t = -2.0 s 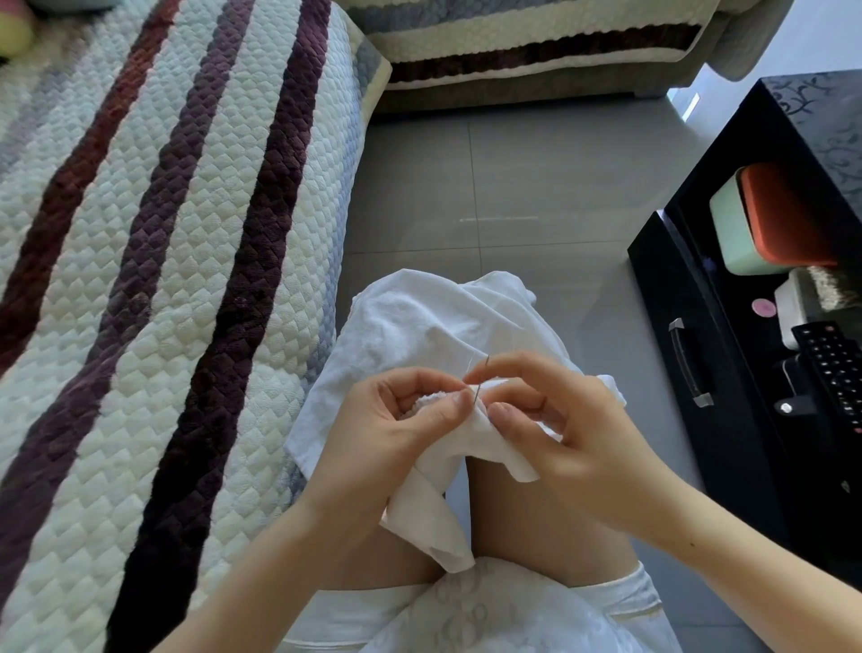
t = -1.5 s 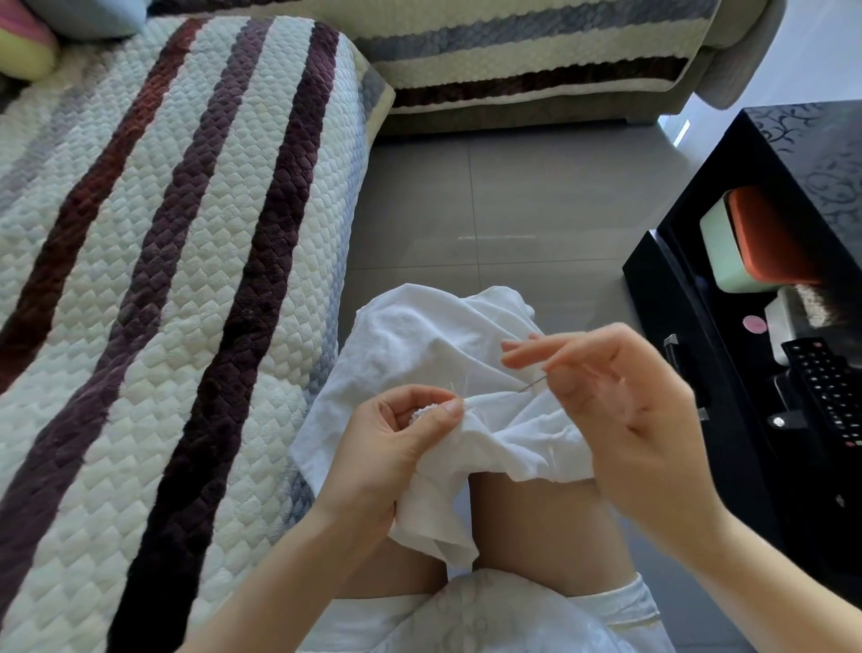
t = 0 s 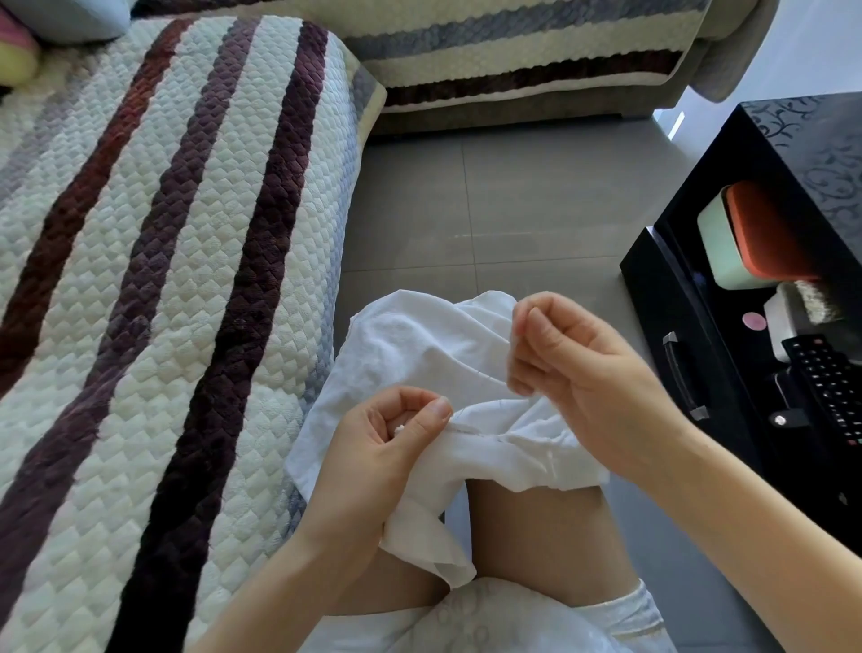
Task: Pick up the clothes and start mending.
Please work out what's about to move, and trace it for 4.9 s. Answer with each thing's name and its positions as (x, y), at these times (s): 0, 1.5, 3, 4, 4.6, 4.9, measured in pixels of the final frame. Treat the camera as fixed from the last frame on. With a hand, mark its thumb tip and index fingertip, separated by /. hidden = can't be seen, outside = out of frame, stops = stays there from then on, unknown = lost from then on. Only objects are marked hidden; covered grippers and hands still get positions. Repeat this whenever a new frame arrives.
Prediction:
white garment: (431, 377) (433, 399) (426, 386) (428, 390) (443, 383) (443, 376)
sewing needle with white thread: (521, 323) (517, 267) hidden hidden (562, 433) (511, 436)
left hand: (453, 405)/(459, 411) (472, 479)/(462, 464) (506, 449)/(496, 445) (468, 457)/(471, 458) (503, 464)/(507, 449) (504, 471)/(489, 439)
right hand: (521, 316)/(514, 339) (506, 272)/(517, 284) (472, 400)/(478, 444) (478, 405)/(478, 373) (547, 450)/(532, 414) (532, 423)/(522, 437)

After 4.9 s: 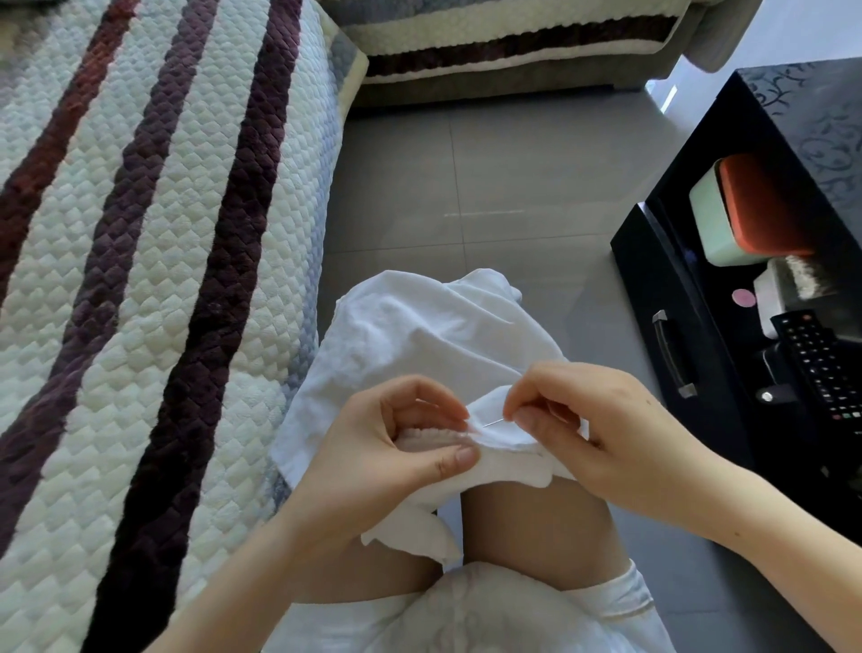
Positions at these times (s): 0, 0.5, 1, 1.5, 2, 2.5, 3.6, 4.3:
sewing needle with white thread: (497, 421) (489, 428) (486, 441) (480, 438) (478, 419) hidden (473, 391) (469, 365)
left hand: (489, 459)/(473, 426) (493, 447)/(484, 429) (476, 457)/(489, 448) (480, 456)/(494, 451) (476, 434)/(486, 424) (477, 428)/(489, 420) (432, 390)/(432, 390) (442, 387)/(442, 389)
right hand: (519, 409)/(508, 423) (509, 414)/(503, 434) (501, 427)/(496, 447) (493, 429)/(478, 434) (491, 426)/(479, 418) (468, 435)/(455, 417) (501, 389)/(486, 406) (496, 362)/(486, 374)

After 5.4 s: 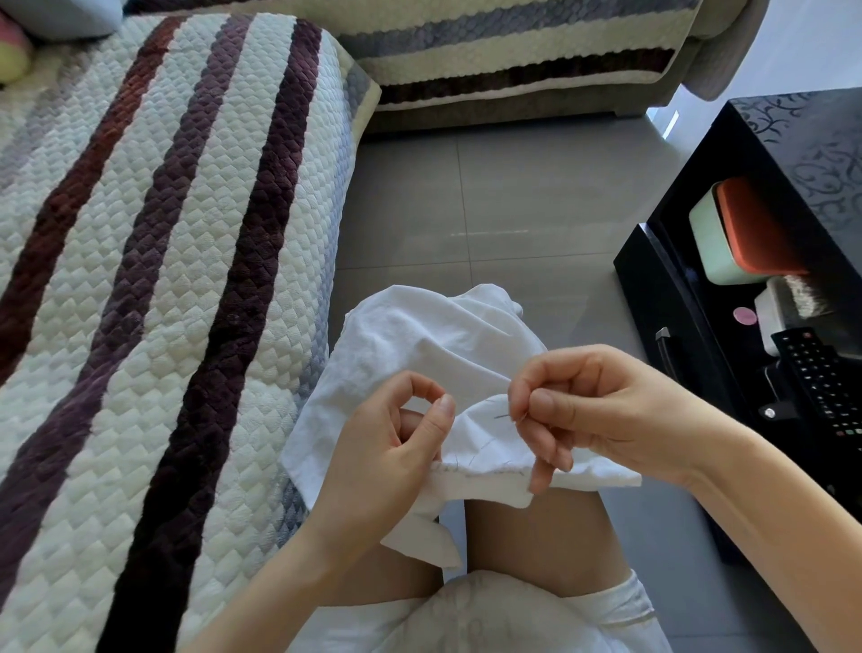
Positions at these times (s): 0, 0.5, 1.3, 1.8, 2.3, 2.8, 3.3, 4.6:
sewing needle with white thread: (508, 416) (524, 324) (487, 434) (528, 356) (579, 260) (488, 421) (481, 450) hidden
left hand: (451, 393)/(450, 409) (455, 399)/(451, 415) (448, 400)/(447, 418) (471, 439)/(468, 450) (487, 490)/(473, 489) (471, 476)/(468, 468) (474, 474)/(471, 470) (481, 425)/(471, 429)
right hand: (519, 399)/(506, 422) (525, 328)/(531, 349) (469, 445)/(446, 436) (500, 361)/(504, 383) (523, 299)/(528, 325) (501, 406)/(490, 417) (492, 433)/(487, 451) (481, 419)/(465, 406)

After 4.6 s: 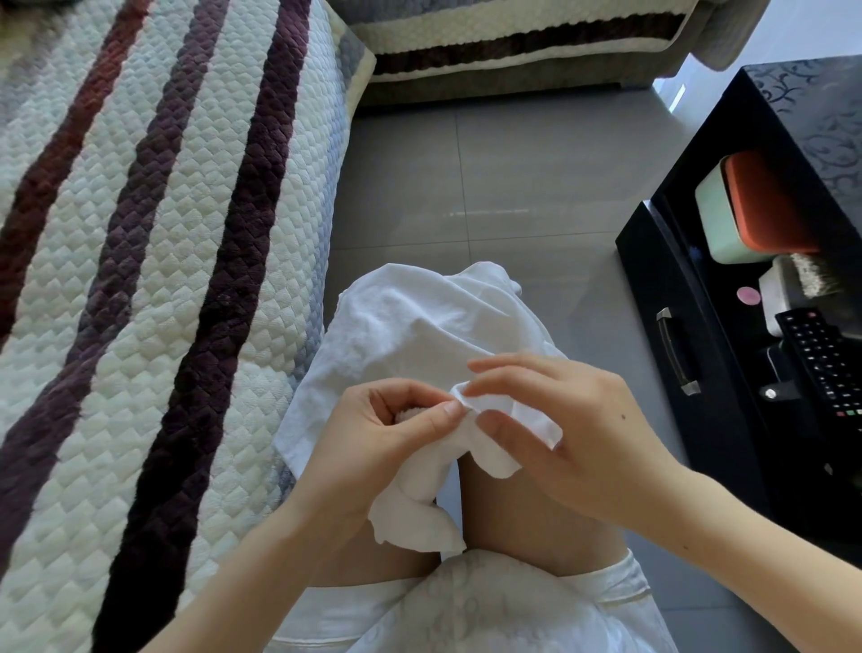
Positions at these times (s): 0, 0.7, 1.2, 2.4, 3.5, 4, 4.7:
white garment: (428, 357) (435, 361) (431, 346) (433, 350) (433, 356) (440, 367) (442, 370)
sewing needle with white thread: hidden (541, 320) (458, 355) (485, 341) hidden hidden hidden
left hand: (478, 408)/(468, 412) (454, 395)/(460, 400) (452, 376)/(460, 387) (459, 388)/(457, 406) (451, 397)/(450, 416) (458, 425)/(454, 438) (466, 466)/(459, 467)
right hand: (479, 401)/(462, 388) (544, 308)/(535, 334) (485, 348)/(474, 359) (491, 350)/(475, 348) (488, 414)/(499, 431) (549, 258)/(549, 288) (592, 196)/(599, 224)

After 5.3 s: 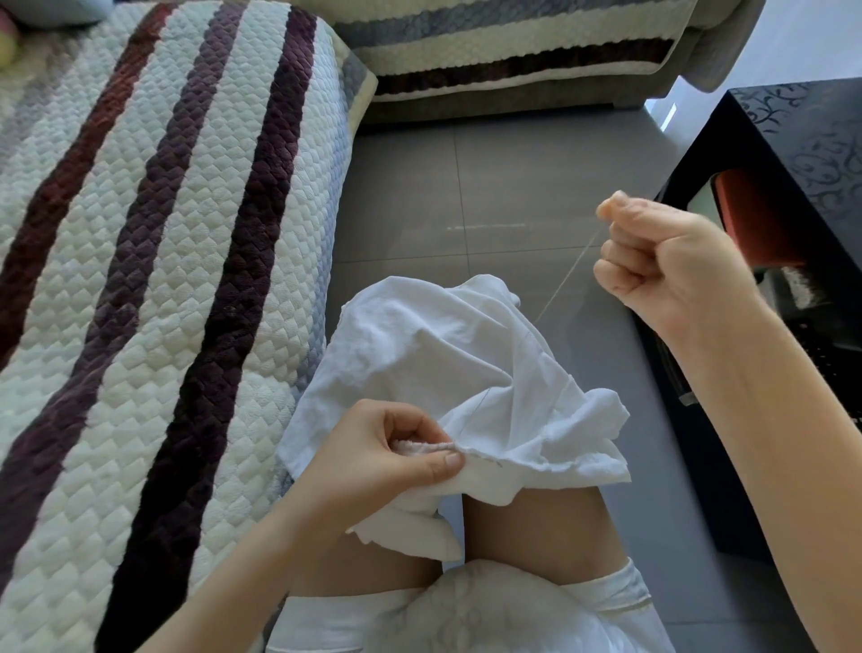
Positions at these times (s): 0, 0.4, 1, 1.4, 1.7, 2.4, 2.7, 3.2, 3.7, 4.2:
sewing needle with white thread: hidden hidden (475, 429) (473, 429) (474, 435) hidden hidden hidden hidden (539, 407)
left hand: (477, 460)/(460, 468) (468, 452)/(474, 449) (476, 449)/(472, 447) (476, 451)/(476, 445) (470, 456)/(475, 456) (480, 454)/(485, 464) (481, 451)/(482, 463) (484, 442)/(486, 457) (481, 423)/(486, 437) (460, 421)/(470, 432)
right hand: (605, 204)/(606, 209) (484, 404)/(486, 406) (491, 418)/(490, 441) (487, 420)/(485, 441) (484, 429)/(482, 446) (487, 432)/(481, 452) (485, 434)/(477, 449) (494, 430)/(481, 440) (476, 418)/(466, 423) (561, 373)/(558, 382)

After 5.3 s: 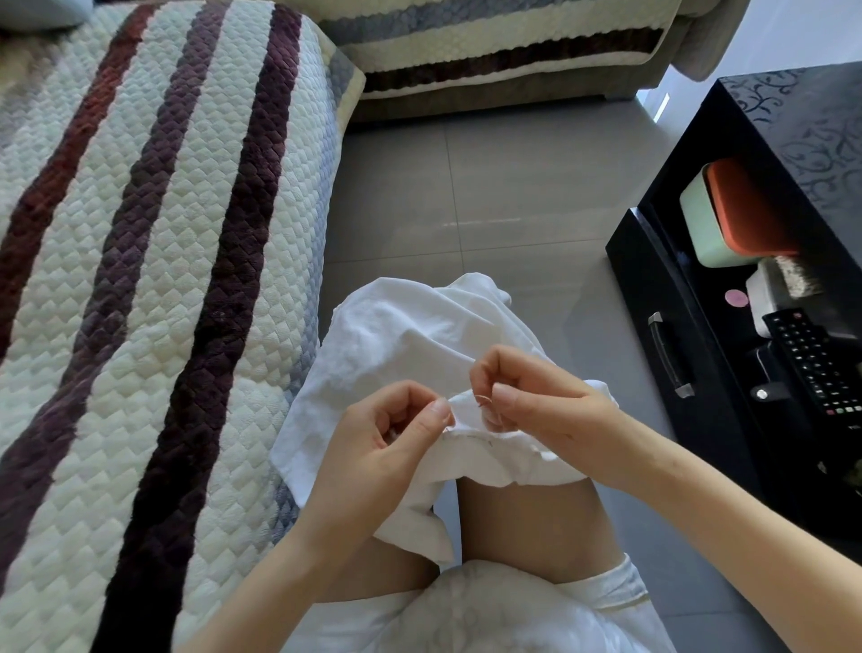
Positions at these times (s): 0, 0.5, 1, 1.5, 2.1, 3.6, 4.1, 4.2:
sewing needle with white thread: (482, 400) (573, 300) hidden hidden (621, 229) (482, 422) (479, 428) (479, 429)
left hand: (451, 406)/(455, 425) (449, 409)/(451, 442) (459, 398)/(452, 434) (446, 410)/(449, 439) (483, 471)/(466, 466) (468, 445)/(467, 438) (465, 441)/(472, 441) (466, 440)/(475, 444)
right hand: (483, 398)/(483, 406) (581, 268)/(576, 284) (487, 425)/(465, 399) (514, 356)/(524, 377) (570, 270)/(596, 295) (496, 408)/(490, 420) (490, 417)/(484, 429) (486, 420)/(484, 430)

